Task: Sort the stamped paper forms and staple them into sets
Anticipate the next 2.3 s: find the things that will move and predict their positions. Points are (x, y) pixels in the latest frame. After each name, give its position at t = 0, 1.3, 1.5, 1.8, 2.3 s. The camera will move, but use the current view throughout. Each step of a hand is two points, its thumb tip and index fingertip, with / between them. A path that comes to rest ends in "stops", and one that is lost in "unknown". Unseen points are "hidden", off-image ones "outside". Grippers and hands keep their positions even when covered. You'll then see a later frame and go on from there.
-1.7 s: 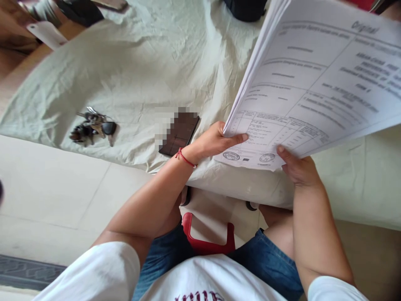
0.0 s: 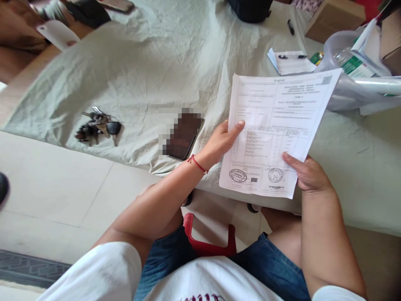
stack of stamped paper forms: (273, 132) (273, 192) (270, 194) stops
left hand: (244, 118)/(246, 125) (238, 142)/(238, 151) (239, 149)/(239, 157) (240, 149)/(237, 154) (238, 152)/(234, 152)
right hand: (281, 152)/(277, 145) (291, 155)/(286, 157) (294, 152)/(290, 156) (289, 152)/(289, 157) (285, 151)/(289, 155)

